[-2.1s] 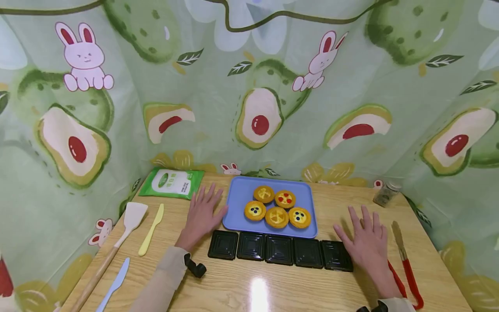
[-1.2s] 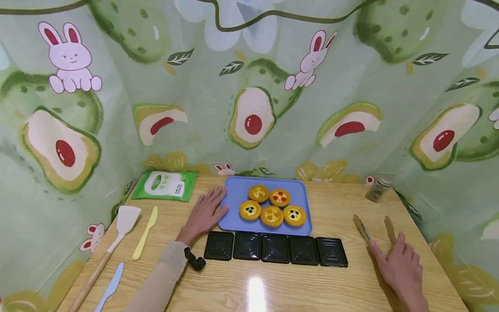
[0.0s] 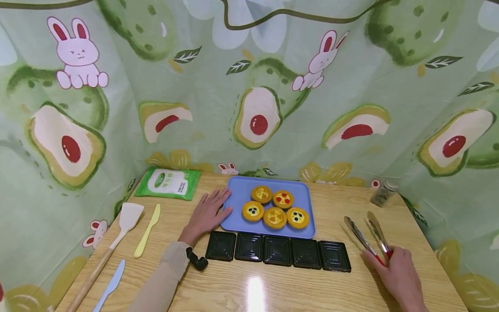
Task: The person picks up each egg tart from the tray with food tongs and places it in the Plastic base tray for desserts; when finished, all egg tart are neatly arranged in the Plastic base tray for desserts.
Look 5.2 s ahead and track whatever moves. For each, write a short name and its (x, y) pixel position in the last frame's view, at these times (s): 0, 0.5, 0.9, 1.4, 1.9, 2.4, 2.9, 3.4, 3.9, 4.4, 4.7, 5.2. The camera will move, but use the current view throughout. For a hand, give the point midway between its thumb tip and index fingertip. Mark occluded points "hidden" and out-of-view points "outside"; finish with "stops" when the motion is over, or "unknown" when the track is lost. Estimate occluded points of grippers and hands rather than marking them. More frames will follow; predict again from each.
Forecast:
metal food tongs with red handles: (380, 251) (351, 237) (330, 228) (325, 229) (324, 230) (324, 231) (324, 232) (324, 232) (325, 230) (329, 227) (327, 227) (319, 227)
right hand: (373, 250) (344, 234) (325, 226) (322, 231) (321, 233) (324, 237) (324, 237) (324, 237) (327, 236) (330, 234) (328, 235) (322, 234)

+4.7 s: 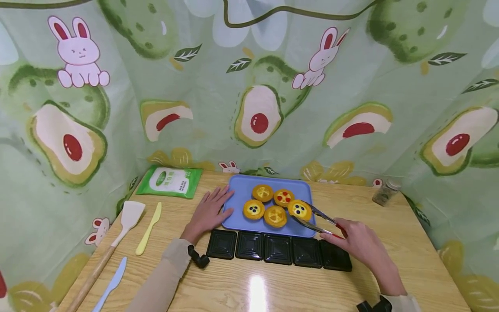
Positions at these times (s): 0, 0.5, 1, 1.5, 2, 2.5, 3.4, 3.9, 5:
metal food tongs with red handles: (327, 226) (320, 226) (304, 226) (284, 228) (269, 233) (256, 242) (254, 244) (255, 241) (303, 219)
egg tart with blueberries: (299, 211) (291, 211) (274, 214) (253, 220) (237, 227) (224, 238) stops
right hand: (329, 234) (322, 233) (306, 233) (287, 234) (271, 236) (259, 246) (256, 248) (255, 243) (301, 221)

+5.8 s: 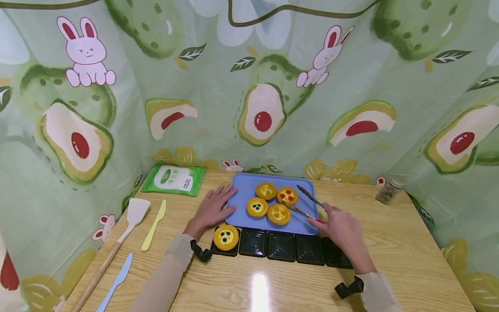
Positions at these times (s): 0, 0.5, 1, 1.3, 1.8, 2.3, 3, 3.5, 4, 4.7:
metal food tongs with red handles: (314, 211) (315, 213) (314, 213) (313, 214) (311, 214) (311, 213) (313, 210) (309, 211) (300, 218) (293, 240)
egg tart with red fruit: (287, 196) (287, 196) (287, 196) (287, 196) (288, 195) (289, 194) (290, 191) (282, 195) (272, 202) (261, 227)
right hand: (314, 212) (316, 219) (314, 213) (311, 212) (309, 215) (310, 216) (312, 214) (309, 215) (300, 221) (292, 240)

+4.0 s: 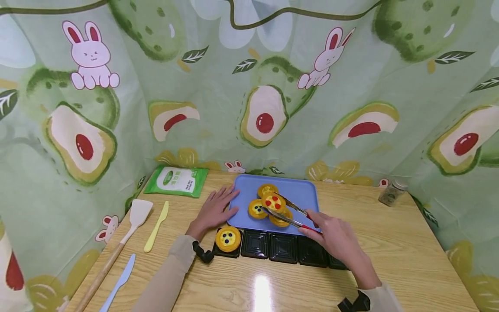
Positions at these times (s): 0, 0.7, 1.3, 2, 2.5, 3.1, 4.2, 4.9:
metal food tongs with red handles: (302, 219) (295, 242) (289, 250) (289, 248) (301, 237) (309, 233) stops
egg tart with red fruit: (274, 204) (263, 229) (257, 241) stops
right hand: (302, 223) (294, 242) (288, 250) (289, 248) (300, 237) (308, 231) stops

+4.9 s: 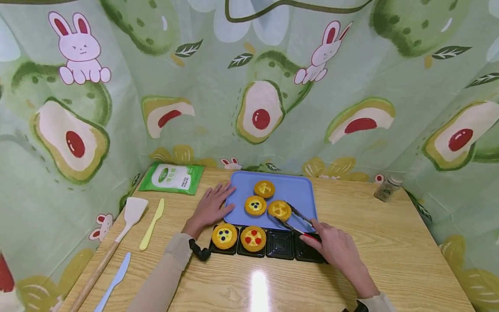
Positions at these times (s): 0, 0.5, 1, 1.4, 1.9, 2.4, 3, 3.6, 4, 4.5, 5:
metal food tongs with red handles: (306, 229) (308, 229) (309, 229) (309, 227) (307, 229) (315, 238) (318, 257) (318, 256) (315, 245) (312, 235) (307, 230)
egg tart with yellow fruit: (279, 211) (281, 210) (282, 209) (281, 207) (277, 209) (282, 217) (282, 238) stops
right hand: (305, 229) (307, 229) (308, 227) (307, 226) (305, 228) (311, 237) (316, 254) (314, 253) (314, 243) (311, 233) (304, 232)

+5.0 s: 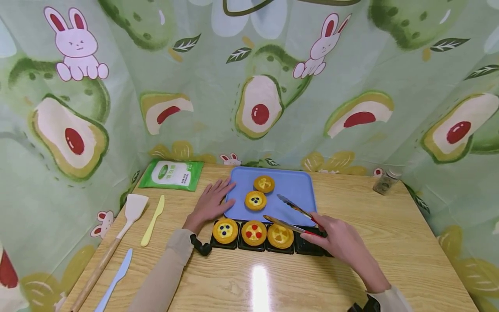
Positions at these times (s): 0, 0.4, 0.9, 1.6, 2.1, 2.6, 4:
metal food tongs with red handles: (306, 224) (297, 219) (291, 214) (285, 211) (284, 210) (284, 210) (323, 229)
egg tart with blueberries: (256, 200) (256, 200) (256, 200) (255, 201) (255, 200) (255, 200) (289, 211)
right hand: (304, 226) (297, 223) (291, 219) (286, 217) (285, 216) (284, 214) (319, 227)

